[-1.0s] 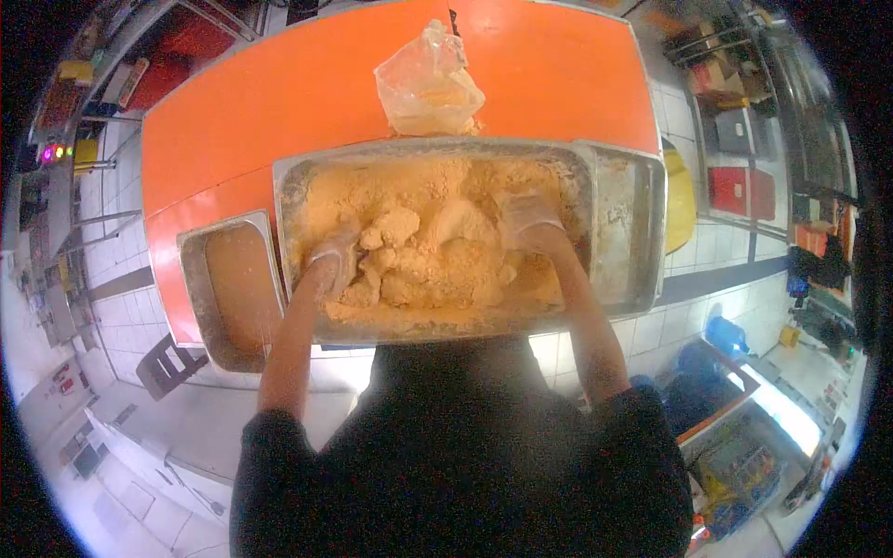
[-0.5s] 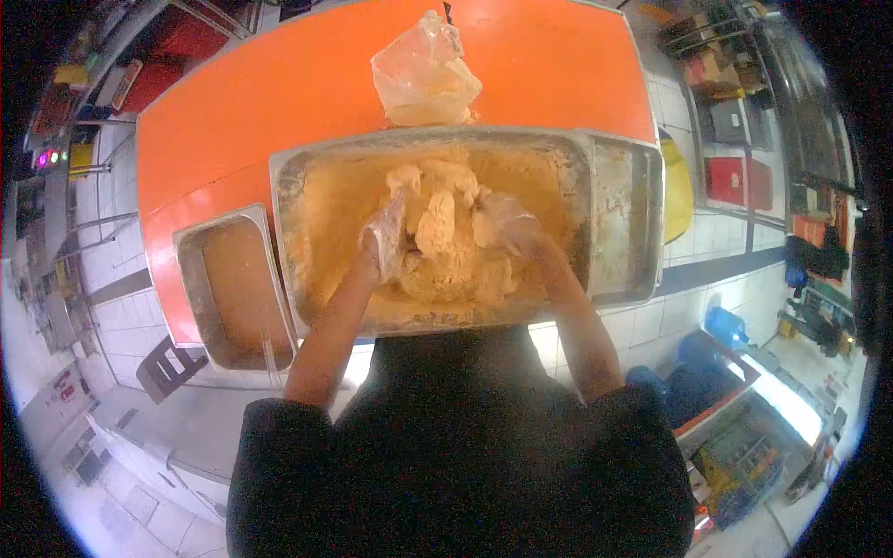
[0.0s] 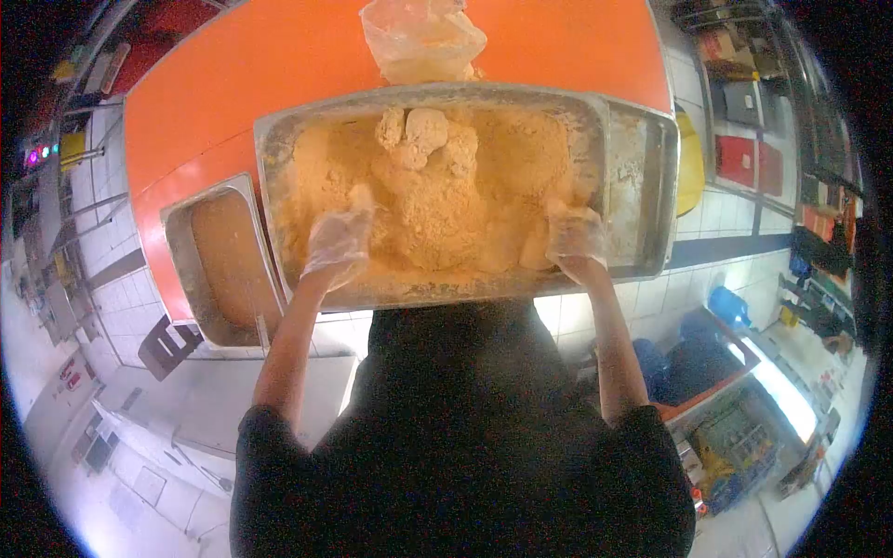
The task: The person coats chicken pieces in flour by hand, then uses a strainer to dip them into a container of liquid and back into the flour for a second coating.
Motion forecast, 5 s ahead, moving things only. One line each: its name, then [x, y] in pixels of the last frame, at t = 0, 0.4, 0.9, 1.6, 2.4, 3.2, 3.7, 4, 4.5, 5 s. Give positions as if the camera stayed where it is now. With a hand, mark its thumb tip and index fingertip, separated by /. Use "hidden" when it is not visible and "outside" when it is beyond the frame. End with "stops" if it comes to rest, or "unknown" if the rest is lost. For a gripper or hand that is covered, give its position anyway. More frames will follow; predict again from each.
rounded flour-coated chicken piece: [426, 130] [426, 130] [426, 130] [426, 130] hidden hidden [418, 197] [421, 143] [389, 139] [389, 139]
large flour-coated chicken piece: [458, 146] [458, 146] [458, 146] [458, 146] [458, 146] [485, 193] [475, 170] [464, 152] [439, 133] [439, 133]
flat flour-coated chicken piece: hidden hidden hidden [495, 215] [449, 206] [448, 217] [448, 223] [460, 234] [534, 182] [500, 160]
left hand: [373, 228]/[363, 228] [389, 206]/[397, 186] [363, 215]/[382, 199] [402, 190]/[403, 189] [444, 152]/[448, 146] [401, 214]/[419, 200] [386, 192]/[395, 178] [428, 162]/[427, 165] [401, 187]/[401, 166] [407, 235]/[412, 219]
right hand: [548, 226]/[546, 217] [510, 195]/[507, 180] [538, 213]/[523, 184] [503, 199]/[496, 180] [520, 162]/[510, 139] [524, 225]/[526, 219] [524, 181]/[518, 176] [493, 156]/[486, 154] [513, 205]/[531, 184] [496, 184]/[496, 171]

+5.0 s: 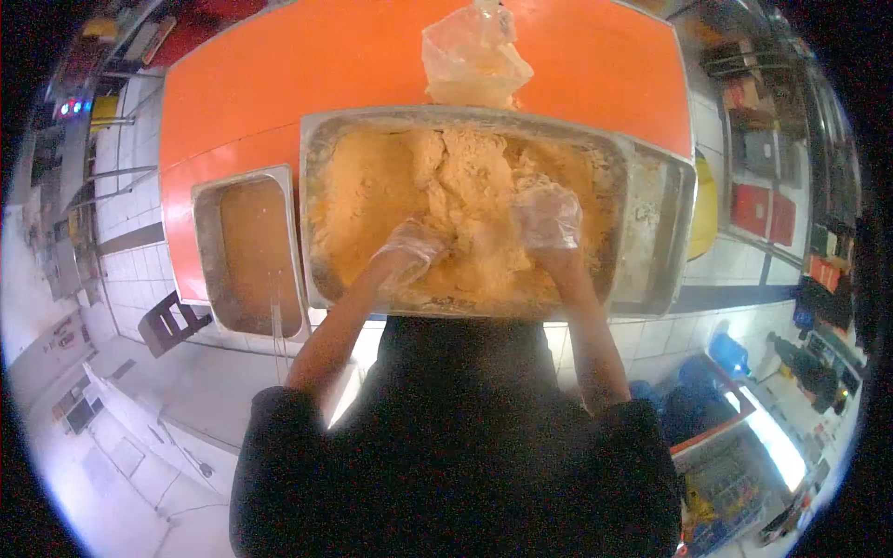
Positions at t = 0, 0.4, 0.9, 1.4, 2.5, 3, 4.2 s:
small flour-coated chicken piece: hidden [391, 215] [397, 218] [397, 218] [397, 218] [386, 185] [377, 173]
flat flour-coated chicken piece: [532, 188] [515, 196] stops
left hand: [433, 249]/[439, 234] [369, 224]/[378, 202] [370, 257]/[365, 253] [417, 260]/[418, 255] [385, 265]/[391, 248] [362, 193]/[367, 192] [357, 210]/[357, 199]
right hand: [525, 210]/[526, 198] [454, 262]/[452, 249] [478, 262]/[471, 249] [438, 262]/[445, 265] [439, 289]/[442, 285] [418, 238]/[417, 233] [410, 215]/[406, 208]

